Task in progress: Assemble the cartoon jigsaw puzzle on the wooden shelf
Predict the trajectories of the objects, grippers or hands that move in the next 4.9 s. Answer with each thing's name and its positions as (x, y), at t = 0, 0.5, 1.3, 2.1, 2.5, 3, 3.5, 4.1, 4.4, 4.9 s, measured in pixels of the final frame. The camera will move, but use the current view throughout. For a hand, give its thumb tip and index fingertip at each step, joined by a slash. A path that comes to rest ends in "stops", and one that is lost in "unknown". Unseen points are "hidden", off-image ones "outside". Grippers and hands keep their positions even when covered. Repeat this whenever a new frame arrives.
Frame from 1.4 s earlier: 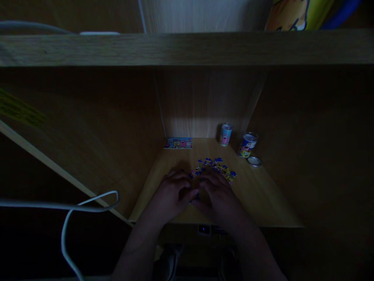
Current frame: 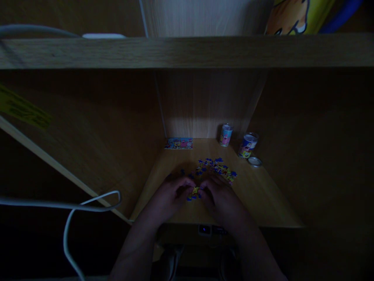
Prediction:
left hand: (192, 188)/(196, 191) (188, 182)/(195, 180) (188, 182)/(195, 182) (176, 174)/(181, 172) (175, 178)/(181, 177) (187, 185)/(185, 186) (182, 178)/(182, 182) (182, 180)/(185, 176) (191, 190)/(195, 191) (191, 190)/(193, 193)
right hand: (202, 191)/(201, 194) (205, 185)/(202, 188) (197, 197)/(189, 194) (197, 200)/(192, 194) (197, 203)/(191, 195) (198, 198)/(198, 192) (198, 200)/(195, 195) (198, 196)/(194, 192) (199, 197)/(199, 195) (201, 192)/(201, 194)

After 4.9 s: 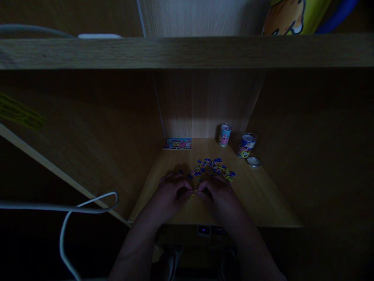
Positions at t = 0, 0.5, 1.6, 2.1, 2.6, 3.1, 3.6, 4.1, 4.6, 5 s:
pile of loose blue and yellow jigsaw pieces: (213, 169) (203, 176) (197, 172) (186, 170) (190, 170) (188, 172) (192, 166) (190, 166) (187, 166) (189, 162)
left hand: (190, 191)/(192, 193) (180, 180)/(184, 175) (202, 198)/(193, 175) (210, 200)/(200, 176) (191, 185)/(188, 170) (193, 190)/(185, 174) (190, 190)/(188, 175) (212, 203)/(202, 178) (184, 178)/(184, 164) (188, 179)/(187, 168)
right hand: (200, 193)/(199, 195) (210, 181)/(213, 169) (203, 171)/(212, 159) (193, 162)/(193, 155) (198, 172)/(195, 169) (196, 163)/(192, 162) (203, 180)/(211, 165) (195, 155)/(198, 146) (188, 170)/(191, 158) (201, 170)/(208, 158)

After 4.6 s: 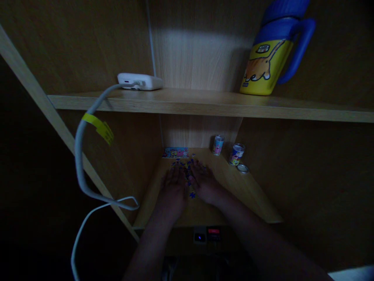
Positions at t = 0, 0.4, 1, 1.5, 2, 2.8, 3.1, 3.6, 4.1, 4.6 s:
pile of loose blue and yellow jigsaw pieces: (188, 173) (189, 169) (185, 170) (185, 171) (185, 173) (184, 180) (183, 183) (183, 181) (184, 184) (183, 180)
left hand: (185, 184)/(184, 171) (188, 185)/(186, 175) (187, 185)/(191, 178) (185, 187)/(179, 175) (200, 194)/(192, 179) (189, 193)/(179, 177) (189, 191)/(182, 175) (184, 193)/(176, 178) (192, 191)/(184, 179) (178, 186)/(169, 173)
right hand: (188, 177)/(190, 165) (199, 176)/(205, 165) (189, 169)/(186, 163) (191, 181)/(193, 166) (187, 167)/(188, 159) (171, 170)/(169, 164) (169, 175)/(164, 172) (180, 173)/(182, 162) (159, 173)/(158, 170) (180, 179)/(187, 163)

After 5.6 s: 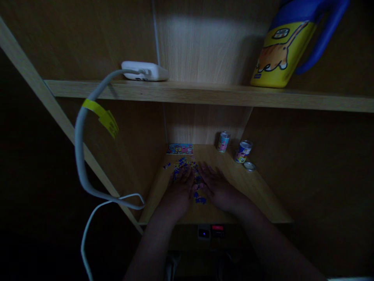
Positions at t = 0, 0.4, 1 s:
left hand: (194, 186)/(195, 172) (195, 183)/(195, 171) (196, 183)/(201, 178)
right hand: (199, 184)/(197, 168) (217, 162)/(211, 164) (237, 176)/(233, 180)

